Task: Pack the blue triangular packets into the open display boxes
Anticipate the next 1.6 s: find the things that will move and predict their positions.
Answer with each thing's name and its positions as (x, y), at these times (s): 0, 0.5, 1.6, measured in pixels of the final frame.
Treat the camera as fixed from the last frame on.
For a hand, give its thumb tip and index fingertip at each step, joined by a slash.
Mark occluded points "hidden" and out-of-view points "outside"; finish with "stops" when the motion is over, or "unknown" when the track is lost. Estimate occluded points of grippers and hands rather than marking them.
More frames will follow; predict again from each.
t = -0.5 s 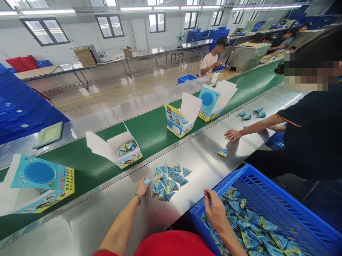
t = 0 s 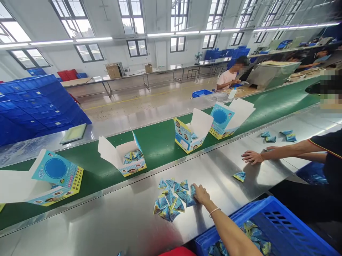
small bunch of blue triangular packets: (143, 196) (121, 202) (151, 221)
small bunch of blue triangular packets: (193, 191) (215, 214) (195, 232)
right hand: (192, 193)/(194, 187) (213, 229)/(224, 214) (195, 227)/(188, 204)

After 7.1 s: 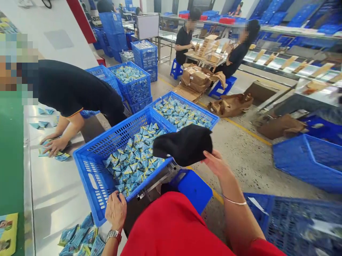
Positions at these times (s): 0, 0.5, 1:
black cap: (185, 144) (185, 196) (167, 191)
left hand: (119, 193)/(118, 192) (176, 200)/(176, 185) (167, 202)/(161, 183)
right hand: (201, 152)/(199, 153) (199, 193)/(196, 194) (169, 184)/(168, 174)

